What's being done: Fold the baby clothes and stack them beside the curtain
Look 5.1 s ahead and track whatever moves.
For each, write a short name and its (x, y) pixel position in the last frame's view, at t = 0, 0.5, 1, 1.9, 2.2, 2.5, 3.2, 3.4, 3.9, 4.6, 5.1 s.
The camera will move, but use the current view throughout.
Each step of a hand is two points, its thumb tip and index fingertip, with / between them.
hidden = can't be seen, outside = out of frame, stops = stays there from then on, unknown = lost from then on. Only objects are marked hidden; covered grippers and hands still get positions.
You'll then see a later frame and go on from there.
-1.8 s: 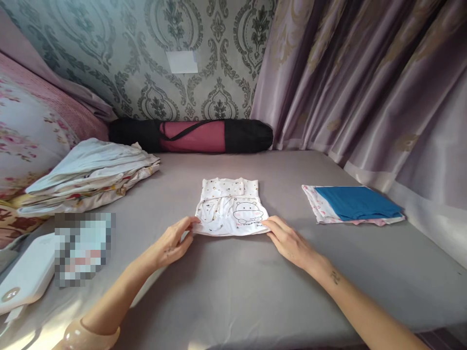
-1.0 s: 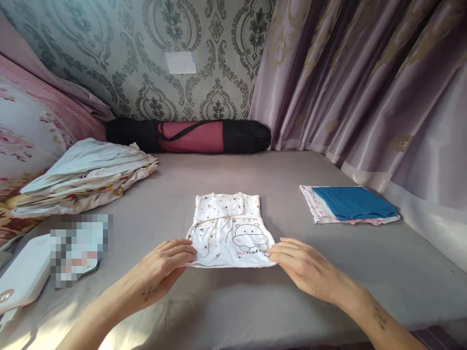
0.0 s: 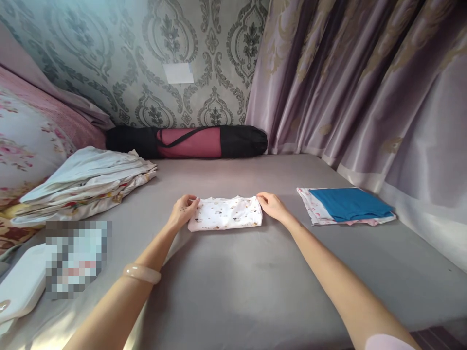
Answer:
left hand: (199, 200)/(197, 200) (197, 197)/(196, 199) (205, 202)/(207, 201) (225, 217)/(222, 204) (224, 216)/(221, 203) (220, 213)/(217, 200) (209, 213)/(206, 201) (206, 215)/(203, 203) (201, 212)/(202, 203) (195, 211)/(199, 202) (185, 209)/(191, 200)
right hand: (258, 199)/(255, 198) (256, 198)/(254, 194) (250, 204)/(244, 198) (228, 220)/(222, 206) (228, 218)/(223, 206) (237, 210)/(238, 197) (240, 208)/(241, 196) (241, 211)/(241, 199) (229, 209)/(228, 197) (209, 214)/(208, 201) (202, 212)/(201, 201)

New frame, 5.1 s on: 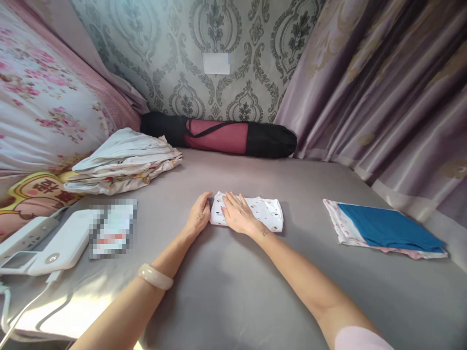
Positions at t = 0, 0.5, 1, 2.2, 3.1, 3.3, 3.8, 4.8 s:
left hand: (207, 201)/(214, 193) (211, 199)/(213, 193) (242, 212)/(243, 200) (233, 204)/(226, 193) (228, 200)/(225, 197) (232, 199)/(228, 195) (231, 199)/(236, 189) (214, 221)/(225, 221)
right hand: (223, 208)/(223, 197) (210, 208)/(214, 195) (246, 215)/(245, 200) (261, 209)/(267, 199) (271, 205)/(268, 202) (272, 206)/(269, 203) (286, 215)/(277, 206) (278, 226)/(270, 228)

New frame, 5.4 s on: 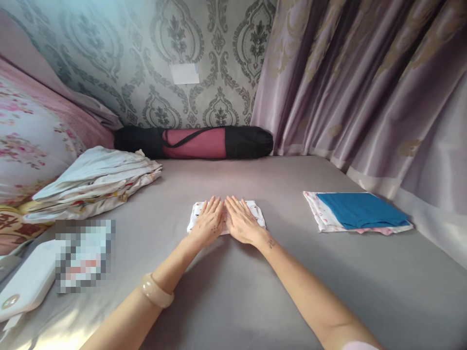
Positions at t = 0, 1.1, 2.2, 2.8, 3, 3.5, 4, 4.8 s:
left hand: (221, 214)/(224, 202) (224, 216)/(222, 204) (205, 211)/(205, 202) (193, 206)/(198, 199) (189, 204)/(195, 199) (187, 203)/(194, 200) (184, 201)/(191, 198) (209, 221)/(212, 209)

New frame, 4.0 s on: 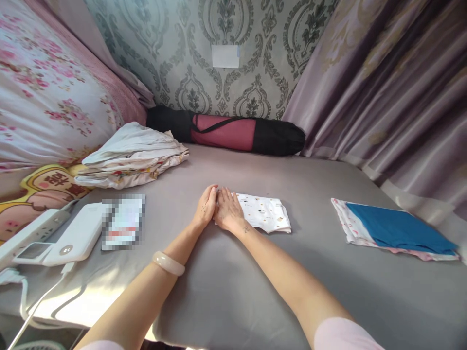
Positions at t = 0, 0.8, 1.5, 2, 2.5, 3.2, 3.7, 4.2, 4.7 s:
white dotted baby shirt: (253, 212) (253, 212) (253, 212) (253, 213) (249, 214) (380, 226) (399, 224) (382, 227) (367, 217)
left hand: (214, 189)/(219, 187) (235, 212)/(237, 201) (235, 213)/(238, 199) (225, 202)/(219, 194) unknown
right hand: (214, 204)/(218, 191) (242, 208)/(243, 195) (265, 212)/(267, 199) (291, 207)/(286, 204) (280, 219)/(281, 223) (429, 242)/(423, 238) (452, 236)/(441, 225) (411, 221)/(412, 216) (396, 215)/(394, 210)

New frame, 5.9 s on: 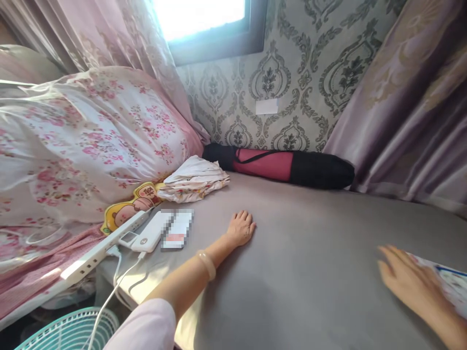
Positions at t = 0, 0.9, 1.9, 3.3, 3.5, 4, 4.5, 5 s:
white baby cardigan with bear print: (191, 170) (195, 168) (248, 186) (313, 245) (311, 243) (299, 235) stops
left hand: (255, 224)/(254, 218) (184, 179)/(186, 182) (248, 181)/(248, 171) (301, 221)/(307, 222) (305, 221)/(304, 223) (275, 207)/(277, 214) (272, 224)/(274, 224) (271, 211)/(268, 213)
right hand: (363, 259)/(354, 242) (257, 240)/(257, 229) (267, 233)/(264, 222) (337, 236)/(328, 236) (310, 227)/(303, 222) (315, 219)/(319, 235) (315, 218)/(319, 234) (323, 225)/(322, 234)

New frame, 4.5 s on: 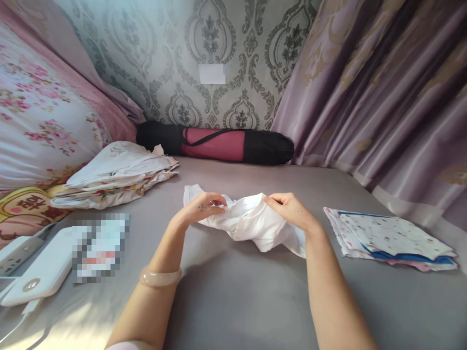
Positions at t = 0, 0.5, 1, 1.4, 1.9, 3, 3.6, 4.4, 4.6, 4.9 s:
white baby cardigan with bear print: (250, 221) (248, 221) (253, 201) (265, 253) (250, 214) (257, 187) (263, 222) (237, 257) (239, 244) (238, 237)
left hand: (226, 211)/(228, 209) (222, 198)/(221, 200) (220, 145)/(227, 139) (220, 155)/(219, 158) (224, 152)/(220, 156) (237, 136)/(233, 141) (208, 144)/(208, 141) (220, 198)/(215, 201) (221, 192)/(217, 194) (222, 186)/(220, 189)
right hand: (264, 198)/(269, 211) (270, 204)/(270, 212) (303, 160)/(296, 156) (321, 164)/(302, 165) (323, 168)/(301, 169) (299, 142)/(291, 148) (352, 164)/(328, 166) (259, 204)/(262, 205) (259, 197)/(262, 197) (259, 189)/(260, 191)

